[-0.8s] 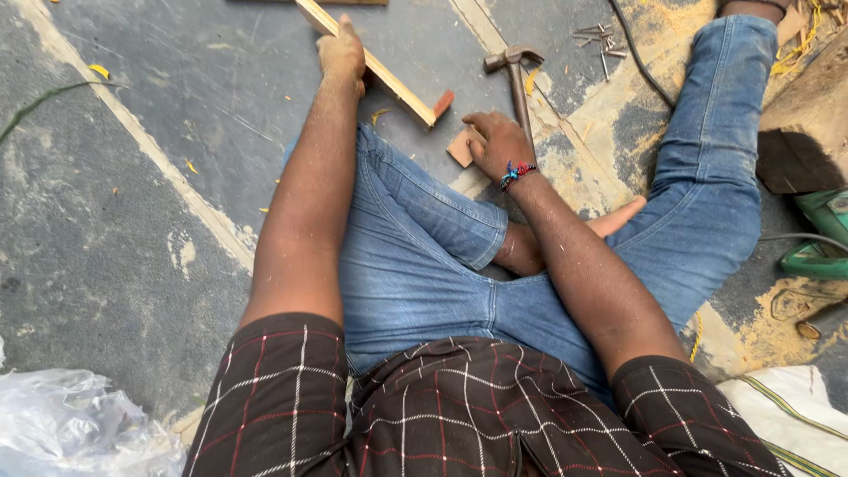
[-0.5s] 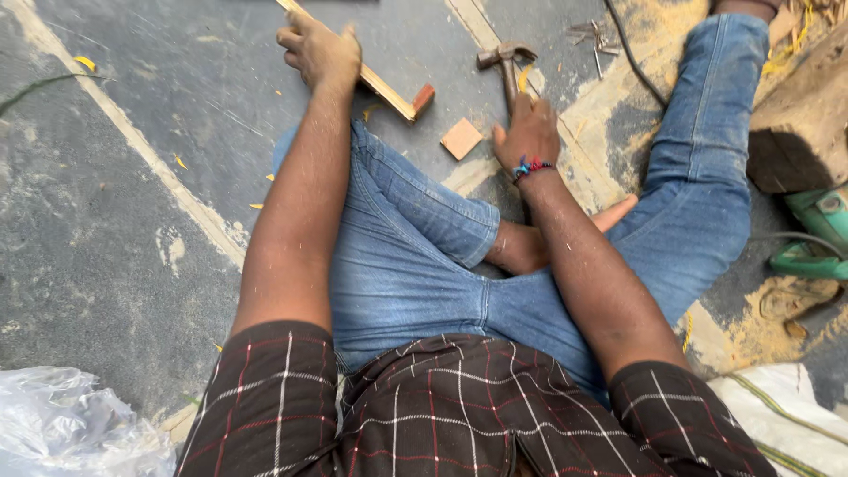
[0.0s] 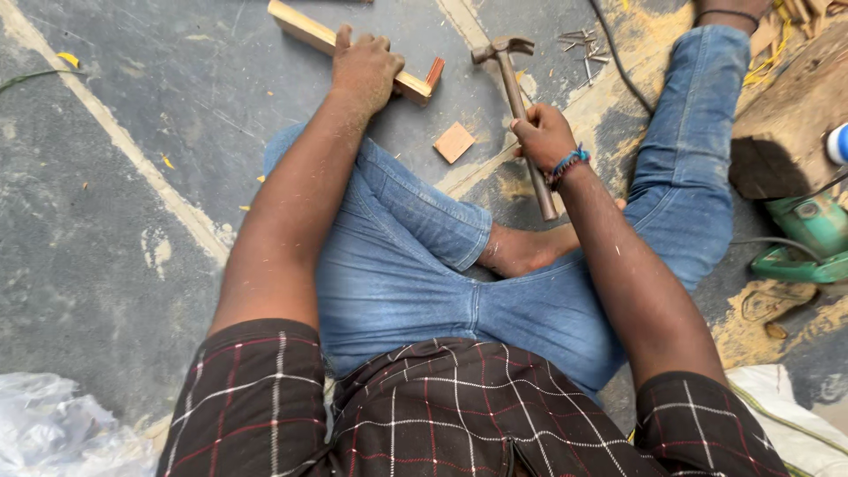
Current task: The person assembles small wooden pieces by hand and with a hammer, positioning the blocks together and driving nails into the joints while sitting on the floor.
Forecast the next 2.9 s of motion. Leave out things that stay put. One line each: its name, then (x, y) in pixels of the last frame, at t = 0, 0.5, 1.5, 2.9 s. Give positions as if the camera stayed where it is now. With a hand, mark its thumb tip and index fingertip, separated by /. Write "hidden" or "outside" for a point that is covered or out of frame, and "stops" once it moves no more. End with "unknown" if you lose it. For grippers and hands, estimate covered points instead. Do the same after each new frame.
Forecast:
long wooden plank assembly: (350, 52) (357, 56) (367, 57) (417, 82)
claw hammer: (517, 106) (495, 83) (488, 96) (514, 114)
left hand: (394, 88)/(395, 73) (411, 84)/(408, 66) (424, 83)/(420, 67) (378, 12)/(403, 1)
right hand: (513, 122)/(519, 127) (517, 136)/(522, 97) (513, 148)/(520, 105) (517, 148)/(516, 131)

